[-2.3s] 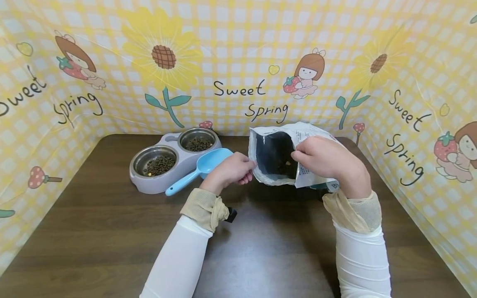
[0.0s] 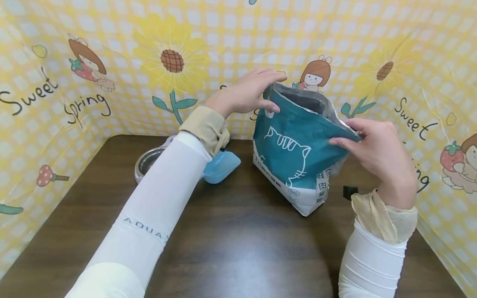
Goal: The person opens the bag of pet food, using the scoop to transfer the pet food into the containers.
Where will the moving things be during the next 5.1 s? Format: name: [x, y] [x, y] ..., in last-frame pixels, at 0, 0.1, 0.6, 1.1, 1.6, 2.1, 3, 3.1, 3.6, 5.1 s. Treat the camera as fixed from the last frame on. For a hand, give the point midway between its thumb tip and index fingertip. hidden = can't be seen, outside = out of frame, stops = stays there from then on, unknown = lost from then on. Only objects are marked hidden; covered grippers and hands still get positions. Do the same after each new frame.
teal and white pet food bag: [297, 149] [297, 149] [303, 143] [300, 138] [290, 131] stops
left hand: [275, 95] [275, 97] [271, 105] [265, 98] [262, 89] [265, 90] [275, 93] [275, 94] [279, 97] [288, 100]
right hand: [324, 136] [324, 136] [341, 120] [344, 108] [332, 96] [326, 96] [300, 96] [298, 96] [295, 99] [298, 101]

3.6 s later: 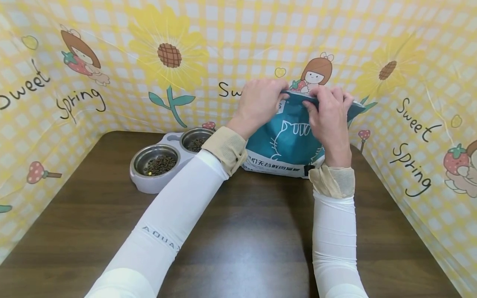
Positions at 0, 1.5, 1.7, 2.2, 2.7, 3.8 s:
left hand: [280, 95] [289, 99] [288, 100] [286, 101] [280, 99] [273, 99]
right hand: [296, 98] [299, 99] [301, 100] [302, 101] [303, 103] [320, 107]

